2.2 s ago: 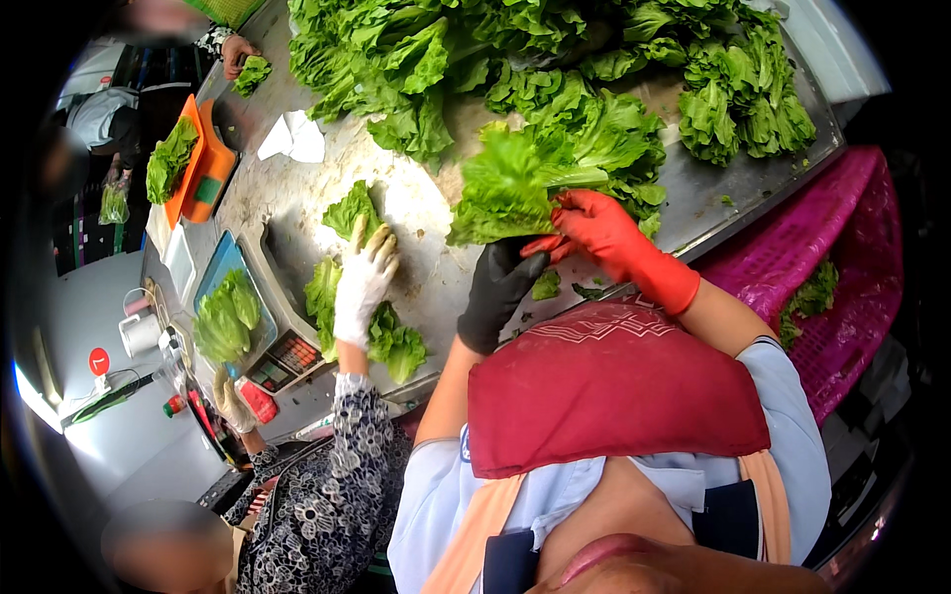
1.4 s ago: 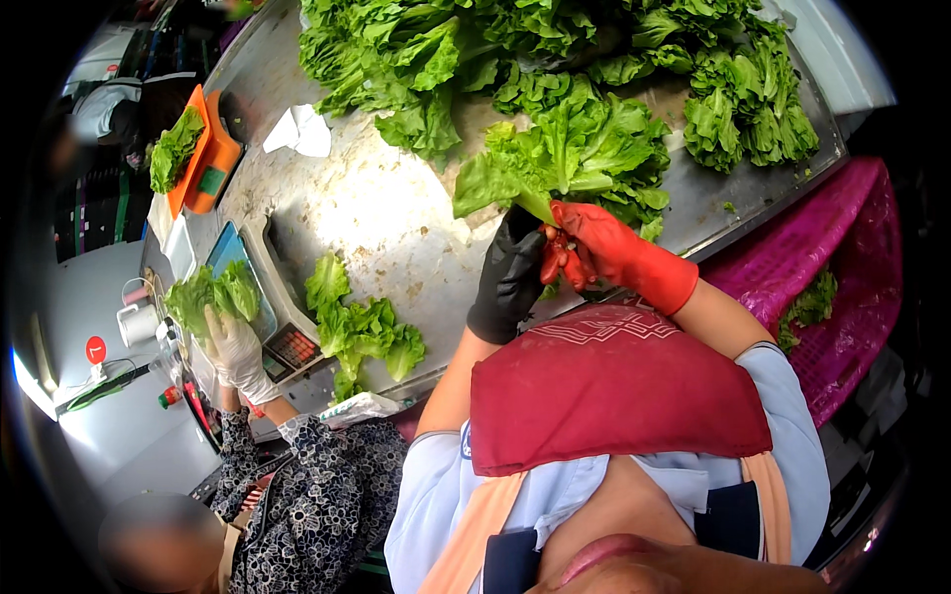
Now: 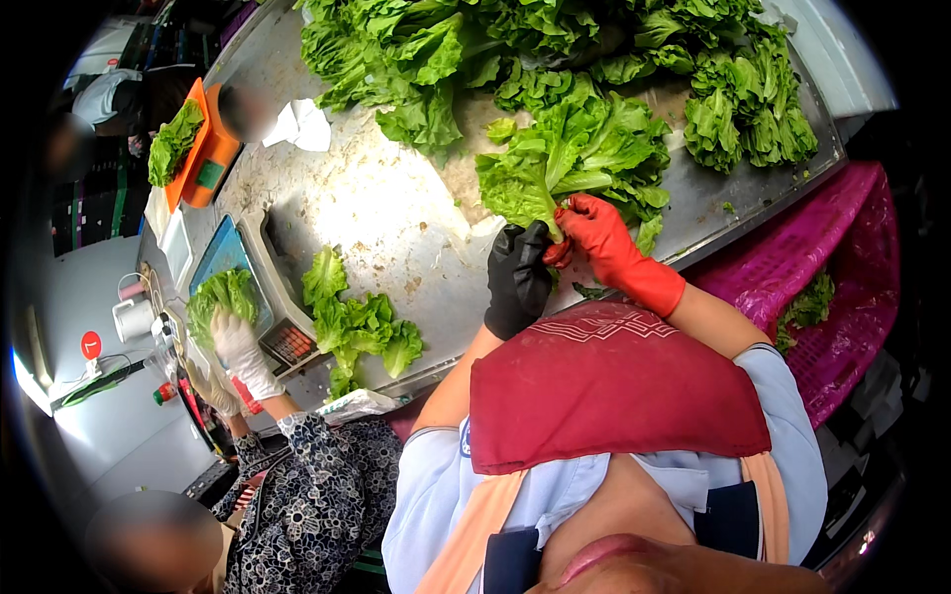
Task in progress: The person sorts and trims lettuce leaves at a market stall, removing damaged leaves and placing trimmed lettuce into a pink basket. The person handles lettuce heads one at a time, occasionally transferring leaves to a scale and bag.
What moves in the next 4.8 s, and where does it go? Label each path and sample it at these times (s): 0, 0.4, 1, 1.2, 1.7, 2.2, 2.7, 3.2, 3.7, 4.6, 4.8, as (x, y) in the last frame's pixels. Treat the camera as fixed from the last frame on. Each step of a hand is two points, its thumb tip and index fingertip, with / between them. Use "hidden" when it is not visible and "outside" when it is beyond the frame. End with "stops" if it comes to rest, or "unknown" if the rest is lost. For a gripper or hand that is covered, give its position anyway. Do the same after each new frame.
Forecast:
small green lettuce head: (520, 187) (516, 185) (471, 181) (518, 187) (528, 172) (481, 182) (389, 196) (382, 205) stops
slender green lettuce head: hidden hidden hidden hidden hidden hidden (705, 125) (624, 203) (520, 165) (515, 168) (511, 165)
left hand: (540, 248)/(554, 231) (519, 230)/(542, 217) (489, 223)/(492, 202) (518, 252)/(531, 227) (520, 216)/(534, 204) (492, 224)/(498, 222) (415, 225)/(383, 211) (581, 200)/(571, 141) (548, 244)/(557, 229) (533, 219)/(535, 197) (531, 214)/(540, 196)
right hand: (558, 210)/(555, 218) (560, 208)/(558, 219) (604, 155)/(584, 163) (550, 204)/(556, 212) (579, 194)/(572, 193) (541, 227)/(559, 235) (706, 131)/(731, 106) (636, 164)/(607, 153) (565, 200)/(555, 208) (566, 206)/(555, 203) (560, 213)/(553, 206)

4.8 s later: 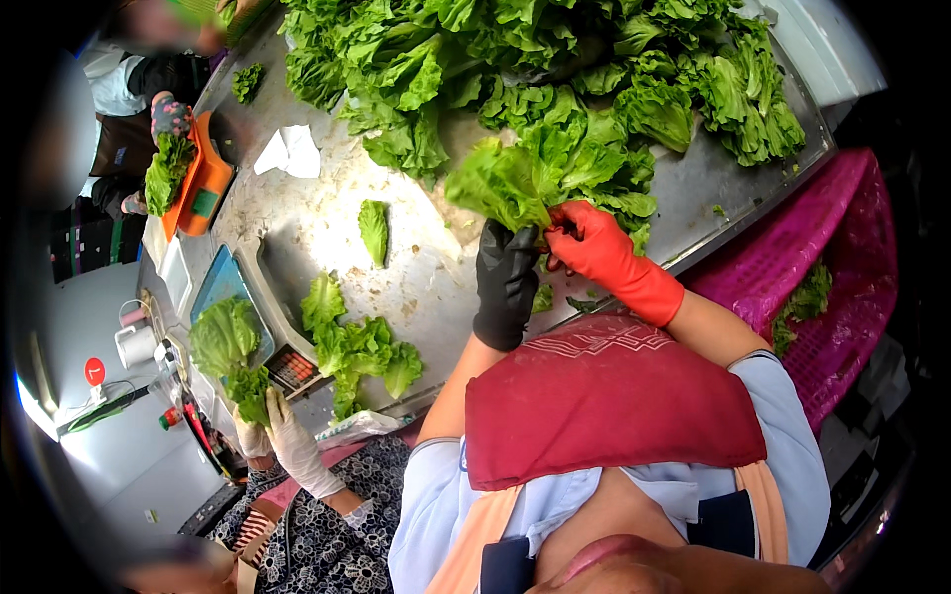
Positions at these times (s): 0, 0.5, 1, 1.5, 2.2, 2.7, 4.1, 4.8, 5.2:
slender green lettuce head: (498, 186) (460, 212) (492, 193) (491, 206) (399, 221) (382, 213) hidden hidden hidden
leafy green lettuce head: (657, 113) (657, 113) (657, 113) (657, 113) (657, 113) (636, 97) (495, 221) (475, 213) (506, 202)
left hand: (521, 232)/(528, 214) (489, 241)/(496, 213) (544, 263)/(540, 223) (542, 265)/(543, 230) (429, 243)/(421, 222) (482, 234)/(466, 199) (508, 246)/(519, 199) (471, 223)/(492, 201) (525, 262)/(533, 228)
right hand: (549, 230)/(542, 223) (549, 228)/(529, 217) (562, 222)/(536, 270) (550, 239)/(537, 273) (597, 193)/(591, 162) (651, 147)/(656, 119) (567, 229)/(544, 211) (582, 192)/(567, 174) (559, 214)/(555, 219)

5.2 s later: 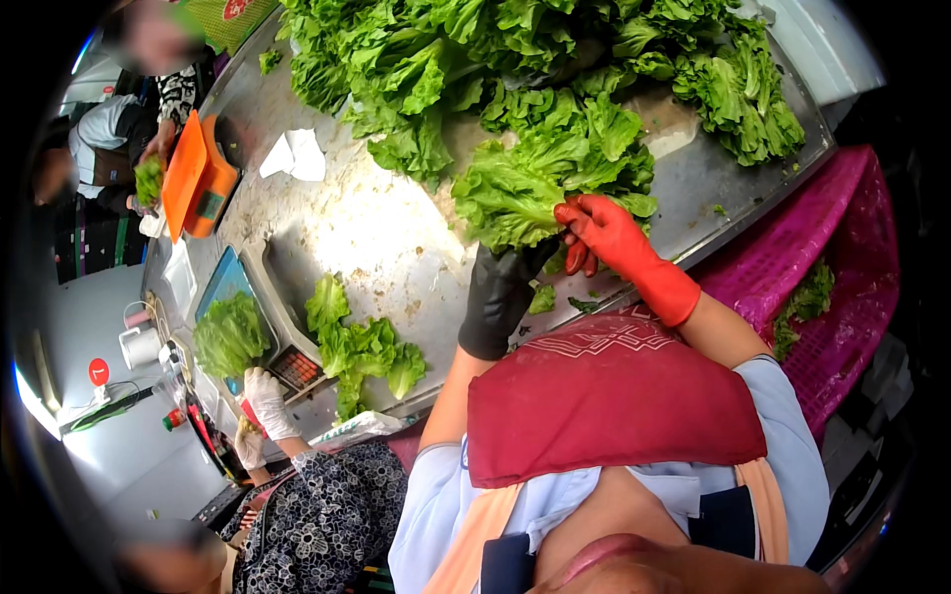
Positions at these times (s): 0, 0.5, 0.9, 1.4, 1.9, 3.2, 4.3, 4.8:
leafy green lettuce head: (508, 202) (355, 252) (365, 254) (365, 254) (365, 254) hidden hidden hidden
ruffled green lettuce head: (713, 89) (716, 78) (682, 100) (504, 189) (495, 195) (485, 206) (481, 216) (476, 244)
left hand: (527, 261)/(535, 228) (380, 263)/(347, 250) (447, 230)/(396, 199) (528, 226)/(527, 197) (537, 240)/(541, 220) (508, 226)/(520, 196) (532, 265)/(535, 242) (502, 255)/(502, 224)
right hand: (561, 214)/(557, 219) (704, 79)/(720, 52) (700, 115)/(689, 85) (599, 167)/(572, 182) (548, 212)/(542, 205) (586, 183)/(570, 195) (541, 245)/(534, 248) (543, 257)/(539, 260)

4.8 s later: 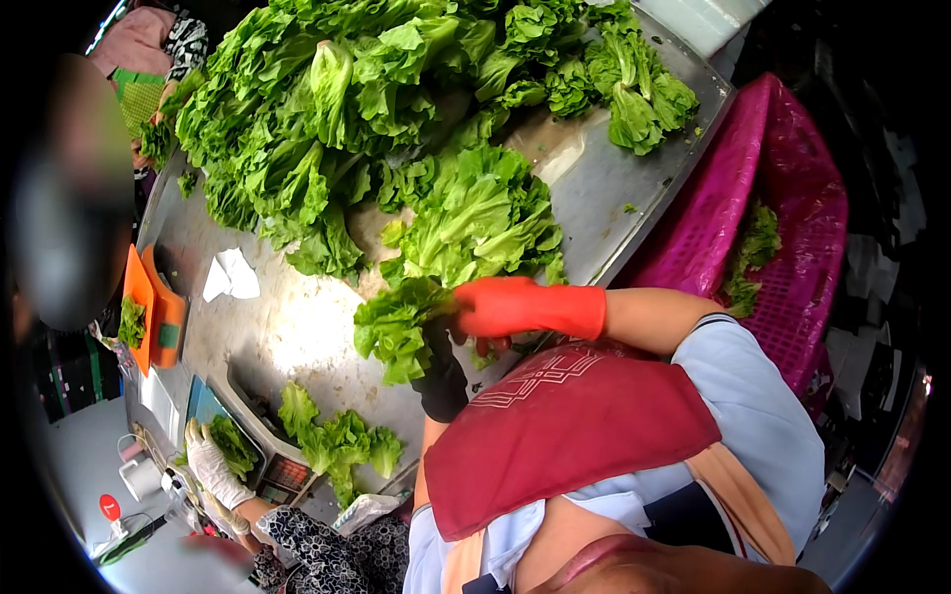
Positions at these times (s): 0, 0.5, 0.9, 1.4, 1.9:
ruffled green lettuce head: (401, 325) (314, 353) (298, 370) (298, 370) hidden
pale-stemmed lettuce head: (627, 62) (628, 52) (462, 125) (408, 272) (320, 328)
left hand: (433, 324)/(424, 296) (316, 367)/(294, 364) (414, 306)/(399, 272) (463, 301)/(475, 283) (342, 355)/(332, 342)
right hand: (466, 318)/(465, 321) (629, 72)/(643, 64) (522, 142)/(515, 143) (463, 285)/(457, 261) (582, 96)/(594, 61)

